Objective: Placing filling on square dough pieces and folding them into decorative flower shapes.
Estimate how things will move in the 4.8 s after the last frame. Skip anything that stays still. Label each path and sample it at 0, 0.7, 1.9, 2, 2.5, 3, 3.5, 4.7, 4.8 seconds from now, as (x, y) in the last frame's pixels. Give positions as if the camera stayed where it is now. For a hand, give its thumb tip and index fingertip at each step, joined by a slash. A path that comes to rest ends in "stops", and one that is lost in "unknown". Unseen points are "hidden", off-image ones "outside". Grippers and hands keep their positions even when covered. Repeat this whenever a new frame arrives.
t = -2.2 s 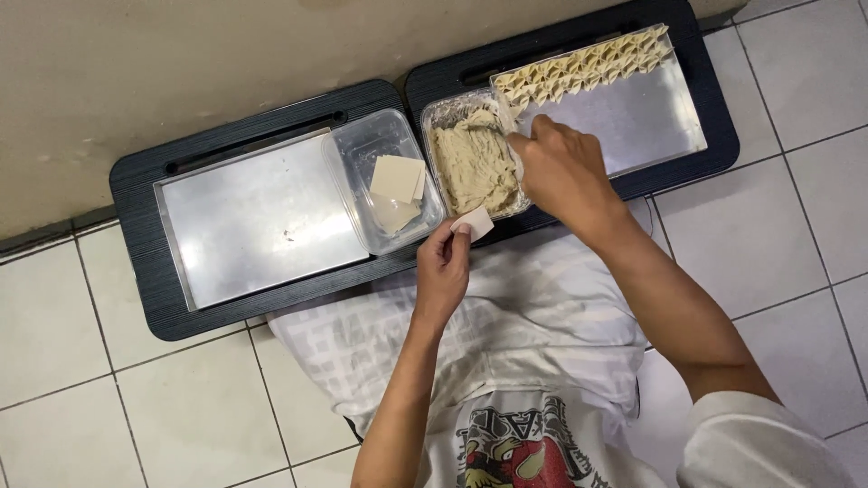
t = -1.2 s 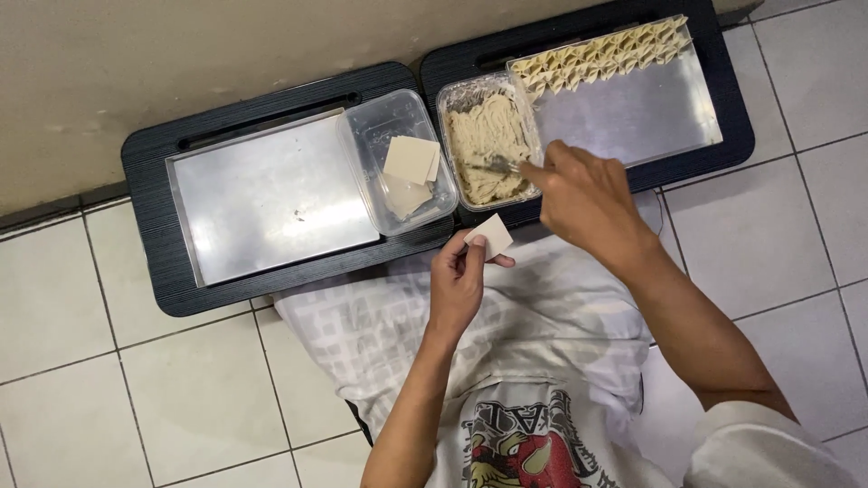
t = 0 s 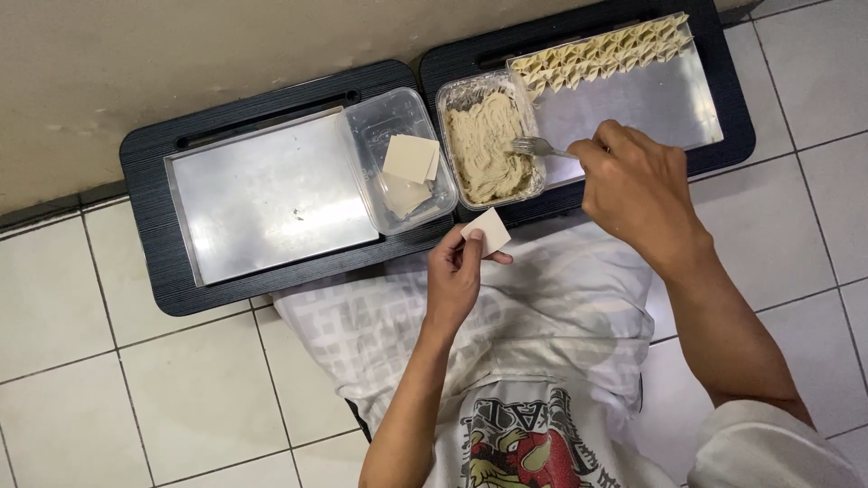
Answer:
metal fork: (559, 153) (540, 140) (553, 158) (553, 158) (567, 158) (539, 197) stops
square dough piece: (487, 232) (482, 231) (475, 226) (476, 226) (471, 222) (468, 213) (471, 221) (465, 206) (464, 208)
left hand: (476, 233)/(496, 230) (472, 231)/(491, 230) (468, 226)/(489, 230) (468, 225)/(489, 230) (461, 221)/(479, 217) (451, 216)/(474, 235) (455, 217)/(481, 237) (458, 223)/(479, 215) (457, 224)/(481, 226)
right hand: (593, 159)/(579, 157) (577, 138)/(562, 142) (588, 163)/(572, 163) (588, 167)/(574, 169) (607, 161)/(596, 159) (593, 206)/(559, 195) (565, 195)/(551, 201) (608, 210)/(555, 194) (606, 206)/(555, 195)

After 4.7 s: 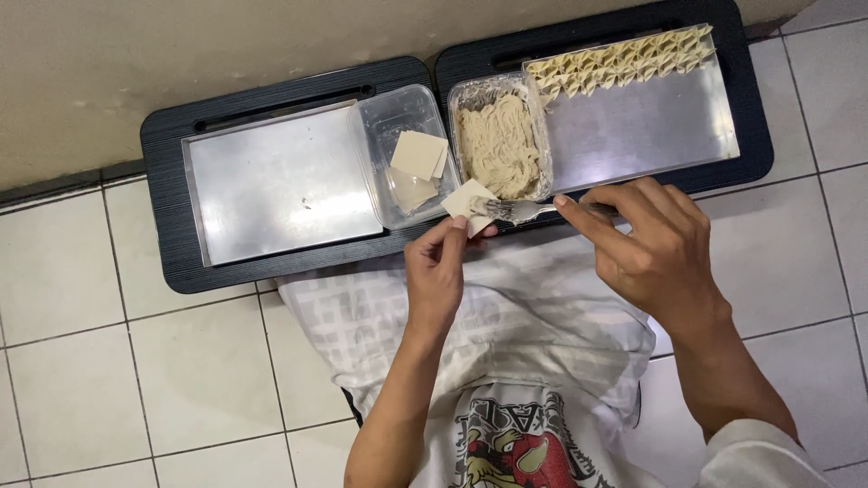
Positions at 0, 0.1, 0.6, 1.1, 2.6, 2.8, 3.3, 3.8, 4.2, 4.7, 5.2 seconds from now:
metal fork: (544, 207) (544, 206) (541, 207) (540, 208) (551, 209) (554, 201) (550, 207) (550, 211) (559, 206) (560, 214) (566, 203)
left hand: (463, 223)/(484, 216) (461, 223)/(485, 227) (464, 229)/(486, 233) (451, 230)/(477, 236) (453, 223)/(480, 240) (458, 225)/(480, 218) (457, 231)/(474, 229) (451, 228)/(481, 227) (461, 231)/(486, 219) (461, 227)/(488, 228) (464, 227)/(489, 215)
right hand: (614, 218)/(561, 199) (612, 215)/(561, 200) (614, 223)/(561, 202) (605, 225)/(552, 208) (621, 217)/(567, 199) (629, 209)/(572, 194) (616, 215)/(569, 207) (615, 219)/(569, 205) (638, 213)/(582, 198) (626, 210)/(579, 201) (633, 213)/(586, 197)

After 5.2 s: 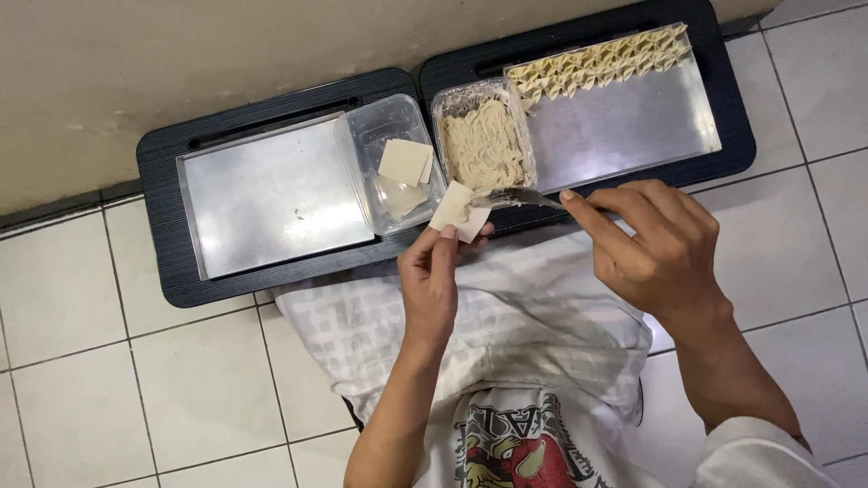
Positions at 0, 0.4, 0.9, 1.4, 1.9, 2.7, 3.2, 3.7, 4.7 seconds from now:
metal fork: (548, 202) (542, 207) (574, 176) (558, 169) (541, 166) (553, 158) (525, 200) (528, 203) (520, 216)
left hand: (450, 230)/(474, 218) (452, 232)/(483, 225) (434, 221)/(459, 207) (436, 229)/(449, 211) (443, 227)/(460, 215) (445, 222)/(468, 223) (440, 224)/(466, 225) (432, 229)/(458, 235) (437, 225)/(466, 245)
right hand: (614, 209)/(567, 196) (611, 214)/(557, 206) (614, 187)/(592, 174) (584, 170)/(572, 174) (570, 163)/(557, 171) (574, 154)/(561, 155) (551, 197)/(541, 201) (562, 200)/(548, 207) (567, 204)/(538, 211)

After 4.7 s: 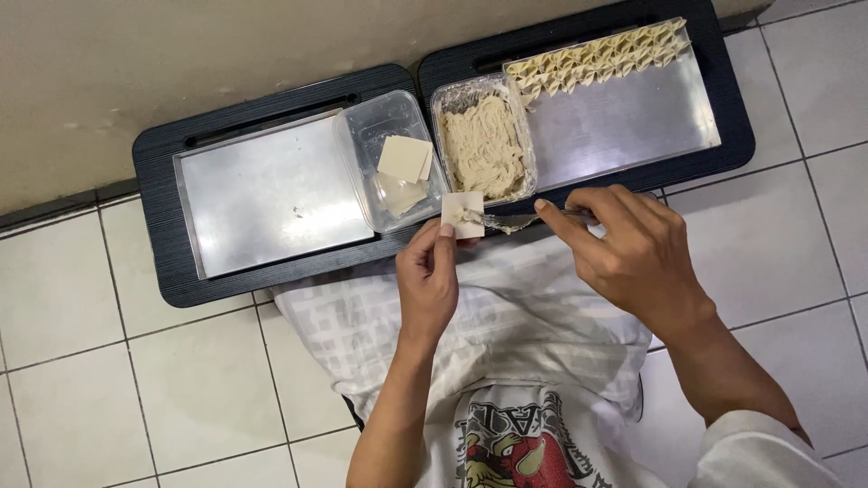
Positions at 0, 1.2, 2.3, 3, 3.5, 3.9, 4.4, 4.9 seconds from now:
metal fork: (530, 217) (524, 205) (537, 208) (528, 221) (533, 217) (541, 213) (557, 168) (529, 167)
square dough piece: (462, 214) (462, 216) (465, 215) (458, 209) (455, 213) (452, 215) (441, 214) (447, 218)
left hand: (446, 225)/(475, 246) (446, 221)/(473, 222) (449, 228)/(473, 222) (447, 227)/(473, 222) (444, 226)/(468, 214) (438, 224)/(455, 204) (429, 226)/(440, 203) (433, 226)/(447, 206)
right hand: (579, 205)/(549, 211) (579, 207)/(536, 205) (583, 203)/(552, 205) (568, 218)/(548, 228) (568, 214)/(551, 222) (571, 212)/(560, 215) (580, 165)/(575, 174) (554, 167)/(554, 188)

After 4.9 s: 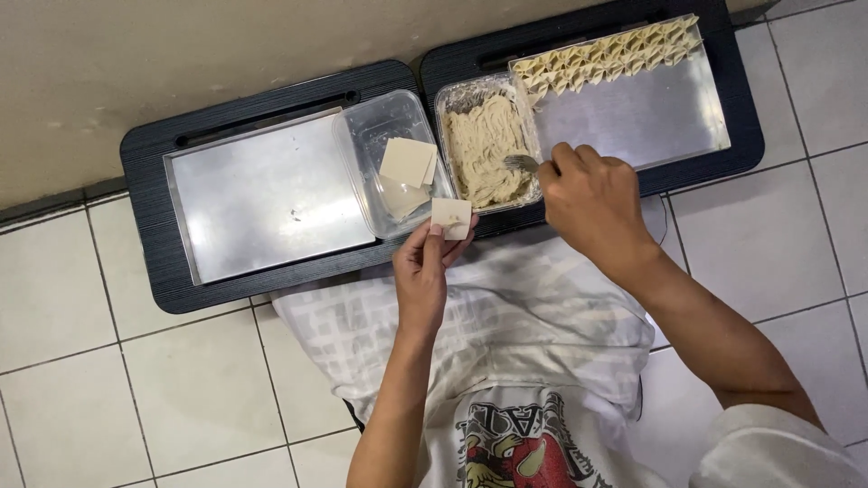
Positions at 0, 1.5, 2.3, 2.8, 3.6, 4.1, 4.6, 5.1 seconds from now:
metal fork: (534, 165) (537, 210) (540, 214) (542, 225) (546, 214) (544, 217) (554, 214) (559, 226)
square dough piece: (450, 218) (465, 221) (458, 223) (462, 223) (462, 222) (462, 219) (461, 220) (474, 228)
left hand: (437, 227)/(450, 205) (448, 226)/(471, 216) (440, 234)/(464, 220) (446, 233)/(467, 224) (444, 231)/(463, 227) (446, 228)/(468, 221) (442, 237)/(467, 231) (463, 241)/(487, 250)
right hand: (560, 166)/(560, 187) (561, 207)/(556, 218) (584, 197)/(554, 207) (601, 218)/(560, 211) (598, 220)/(560, 211) (583, 211)/(564, 221) (595, 203)/(579, 211) (607, 213)/(578, 217)

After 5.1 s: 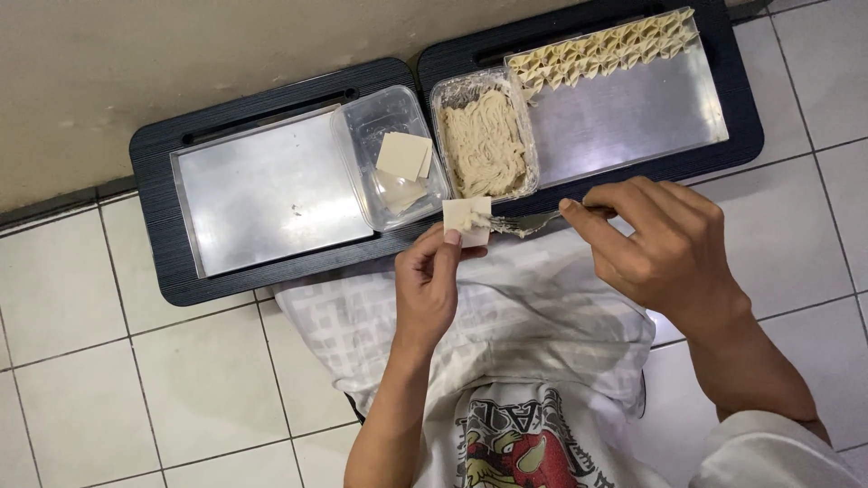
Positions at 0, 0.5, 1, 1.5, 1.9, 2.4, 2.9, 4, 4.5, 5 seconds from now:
metal fork: (548, 217) (549, 205) (555, 167) (544, 169) (563, 173) stops
square dough piece: (467, 221) (459, 217) (446, 211) (449, 217) (451, 216) (455, 217) (463, 220) (469, 225) (471, 226) (476, 224)
left hand: (455, 234)/(480, 243) (442, 230)/(472, 226) (429, 223)/(448, 203) (429, 224)/(449, 205) (432, 224)/(452, 204) (440, 228)/(457, 209) (480, 249)/(481, 219) (473, 243)/(450, 230) (475, 244)/(463, 237) (478, 237)/(462, 234)
right hand: (600, 204)/(569, 209) (599, 201)/(570, 205) (583, 161)/(571, 169) (555, 169)/(545, 161) (497, 234)/(507, 205) (462, 227)/(473, 233) (482, 219)/(485, 223) (486, 221)/(490, 228) (491, 220)/(494, 231) (497, 215)/(500, 223)

